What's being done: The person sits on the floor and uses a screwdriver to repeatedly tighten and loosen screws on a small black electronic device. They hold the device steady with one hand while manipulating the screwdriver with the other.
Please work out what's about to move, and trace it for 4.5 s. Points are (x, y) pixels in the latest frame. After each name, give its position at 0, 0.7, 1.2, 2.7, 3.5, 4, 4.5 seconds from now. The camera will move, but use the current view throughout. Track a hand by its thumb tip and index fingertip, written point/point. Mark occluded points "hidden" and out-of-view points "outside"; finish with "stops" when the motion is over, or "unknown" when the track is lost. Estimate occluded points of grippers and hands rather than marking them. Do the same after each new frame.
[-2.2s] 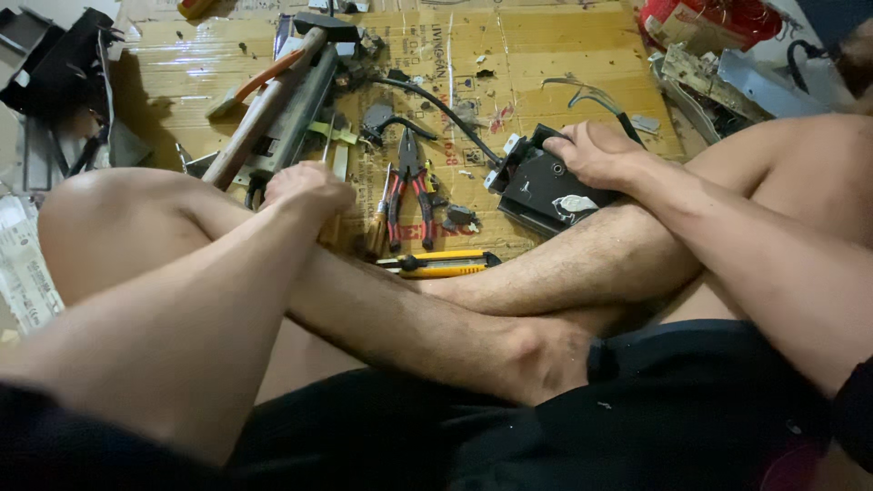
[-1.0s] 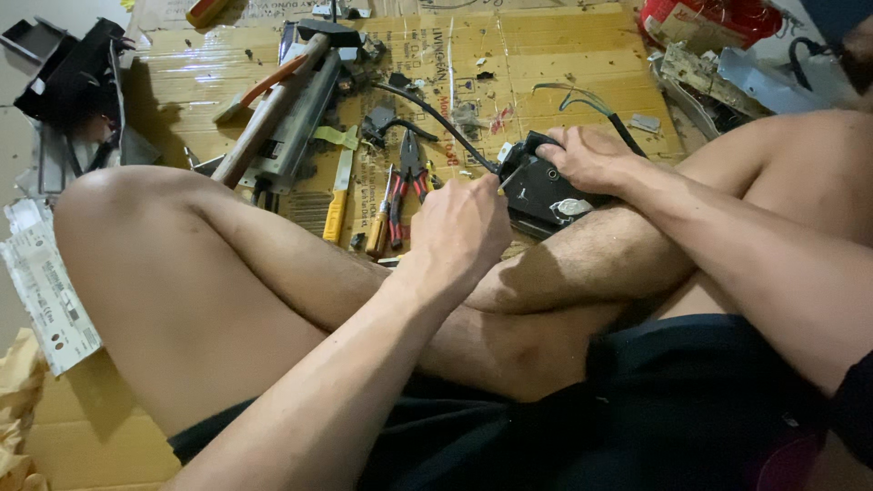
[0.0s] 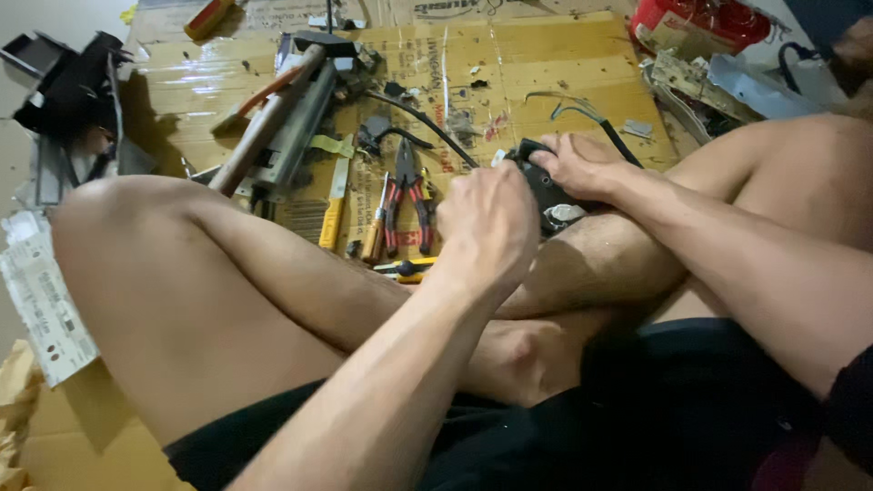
left hand: (506, 196)/(501, 203) (493, 196)/(493, 202) (497, 204)/(496, 208) (498, 191)/(500, 211) (500, 218)/(491, 212) (509, 183)/(518, 183) (475, 193)/(481, 204)

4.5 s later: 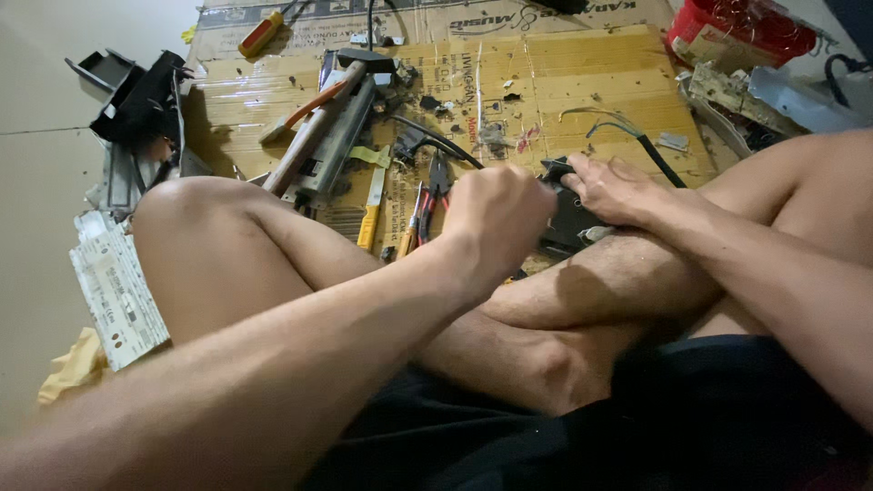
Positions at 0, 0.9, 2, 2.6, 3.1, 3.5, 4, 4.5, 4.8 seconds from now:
black electronic device with cable: (570, 214) (579, 208) (576, 212) (573, 208) (567, 206) (578, 195) (557, 189) stops
yellow and red screwdriver: (543, 191) (536, 190) (539, 210) hidden hidden hidden (510, 225) (445, 213) (410, 208)
left hand: (510, 202)/(515, 213) (532, 189)/(538, 189) (529, 206)/(537, 217) (523, 178)/(516, 194) (515, 205)/(509, 222) (537, 168)/(519, 179) (501, 248)/(504, 252) (496, 197)/(488, 209) (433, 197)/(426, 199)
right hand: (562, 177)/(572, 181) (569, 179)/(571, 169) (571, 177)/(578, 171) (566, 173)/(578, 173) (569, 240)/(571, 172) (549, 211)/(564, 163) (547, 209)/(578, 171) (545, 204)/(586, 170) (541, 204)/(585, 154)

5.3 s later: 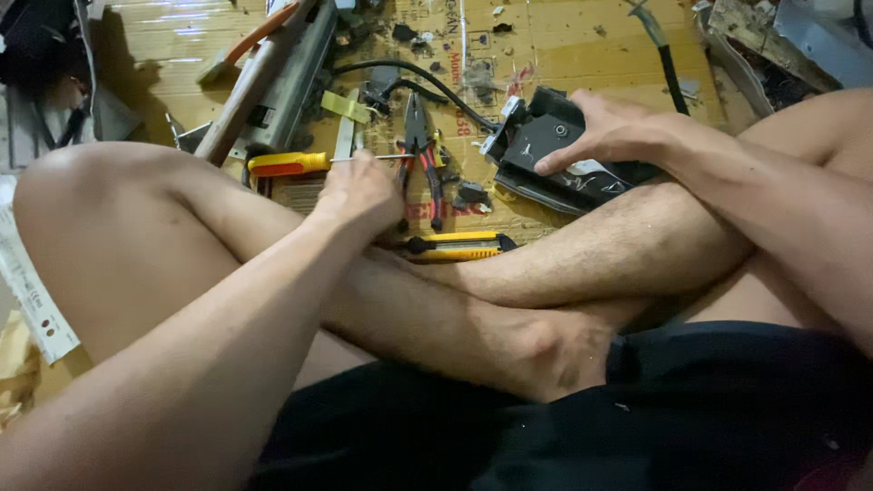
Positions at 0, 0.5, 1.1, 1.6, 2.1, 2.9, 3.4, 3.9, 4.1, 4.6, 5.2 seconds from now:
black electronic device with cable: (557, 155) (560, 158) (565, 154) (565, 144) (553, 131) (560, 161) (557, 163) (559, 165) (565, 161) (561, 154) (552, 152)
small orange-handled screwdriver: hidden hidden hidden hidden hidden hidden (499, 193) (493, 194) (496, 194) (494, 167) hidden
broken black plastic piece: hidden hidden hidden hidden hidden hidden hidden (513, 134) (594, 28) (600, 85) (600, 85)
left hand: (381, 192)/(369, 177) (486, 165)/(463, 176) (509, 159)/(493, 175) (543, 149)/(528, 164) (567, 168)/(565, 178) (517, 186)/(516, 179) (485, 217)/(490, 221) (485, 219)/(491, 223) (483, 220)/(485, 229) (482, 165)/(488, 171) (492, 173)/(494, 177)
right hand: (538, 170)/(565, 113) (536, 182)/(570, 131) (536, 176)/(572, 128) (543, 174)/(569, 131) (555, 149)/(571, 124) (526, 168)/(515, 141) (518, 154)/(524, 128) (496, 146)/(514, 136) (589, 52)/(597, 53) (533, 180)/(580, 118) (527, 181)/(566, 115)

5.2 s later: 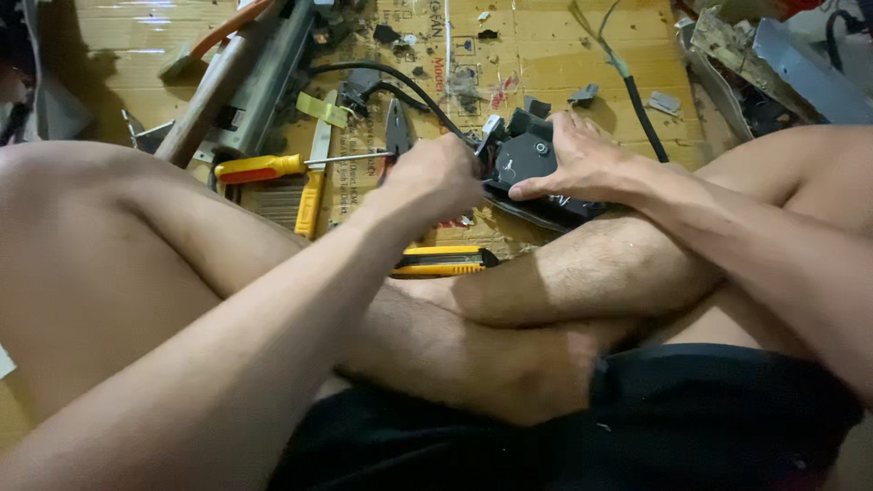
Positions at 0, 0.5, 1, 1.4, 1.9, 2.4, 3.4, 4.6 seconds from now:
black electronic device with cable: (537, 169) (539, 170) (542, 163) (546, 175) (550, 176) (549, 173) (533, 184) (524, 193)
left hand: (475, 188)/(477, 191) (512, 196)/(507, 200) (532, 188)/(507, 193) (475, 195)/(466, 195) (482, 175)/(481, 180) (497, 154)/(484, 161) (478, 186)/(472, 184) (486, 225)/(476, 219)
right hand: (510, 195)/(551, 128) (519, 191)/(564, 139) (537, 186)/(567, 129) (516, 189)/(566, 127) (515, 191)/(567, 125) (511, 190)/(567, 127) (511, 202)/(546, 137) (507, 222)/(539, 149)

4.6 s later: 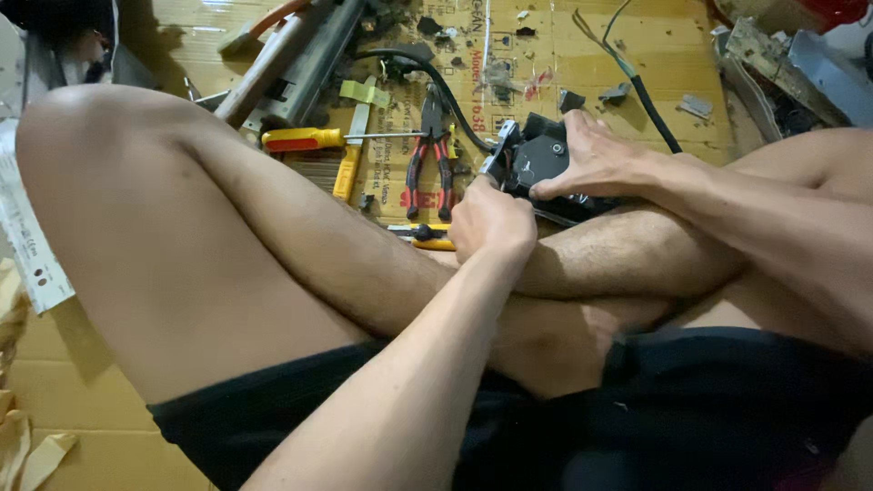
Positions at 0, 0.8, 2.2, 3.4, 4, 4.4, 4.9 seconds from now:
left hand: (511, 200)/(501, 197) (499, 199)/(501, 199) (518, 188)/(512, 188) (515, 178)/(513, 184) (502, 161)/(488, 174) (511, 160)/(497, 169) (492, 180)/(490, 193)
right hand: (532, 201)/(567, 135) (533, 199)/(569, 131) (533, 187)/(575, 126) stops

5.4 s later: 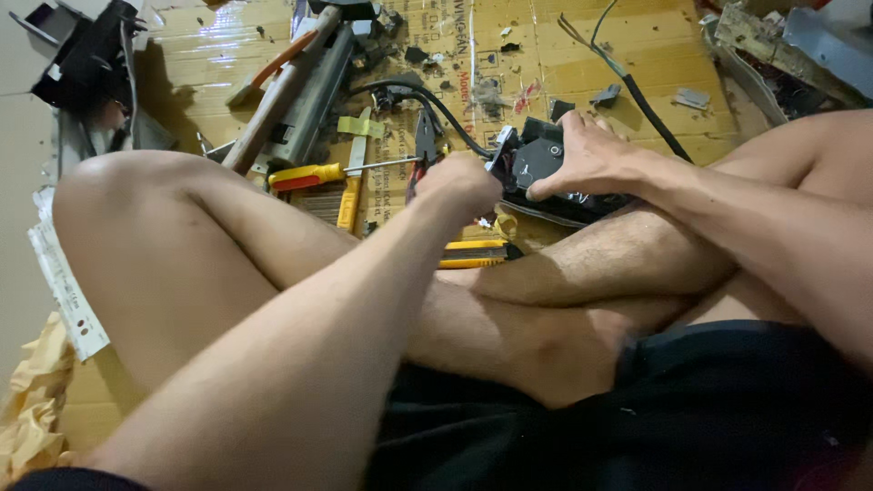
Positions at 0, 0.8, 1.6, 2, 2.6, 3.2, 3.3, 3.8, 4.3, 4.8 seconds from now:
small orange-handled screwdriver: hidden hidden hidden hidden (482, 197) (482, 169) (482, 165) (483, 140) (482, 156) hidden
left hand: (487, 195)/(485, 203) (484, 201)/(496, 204) (492, 161)/(483, 169) (507, 164)/(494, 172) (480, 193)/(487, 202) (497, 169)/(490, 181) (496, 167)/(492, 177) (483, 154)/(458, 163) (475, 173)/(462, 172) (498, 178)/(496, 190)

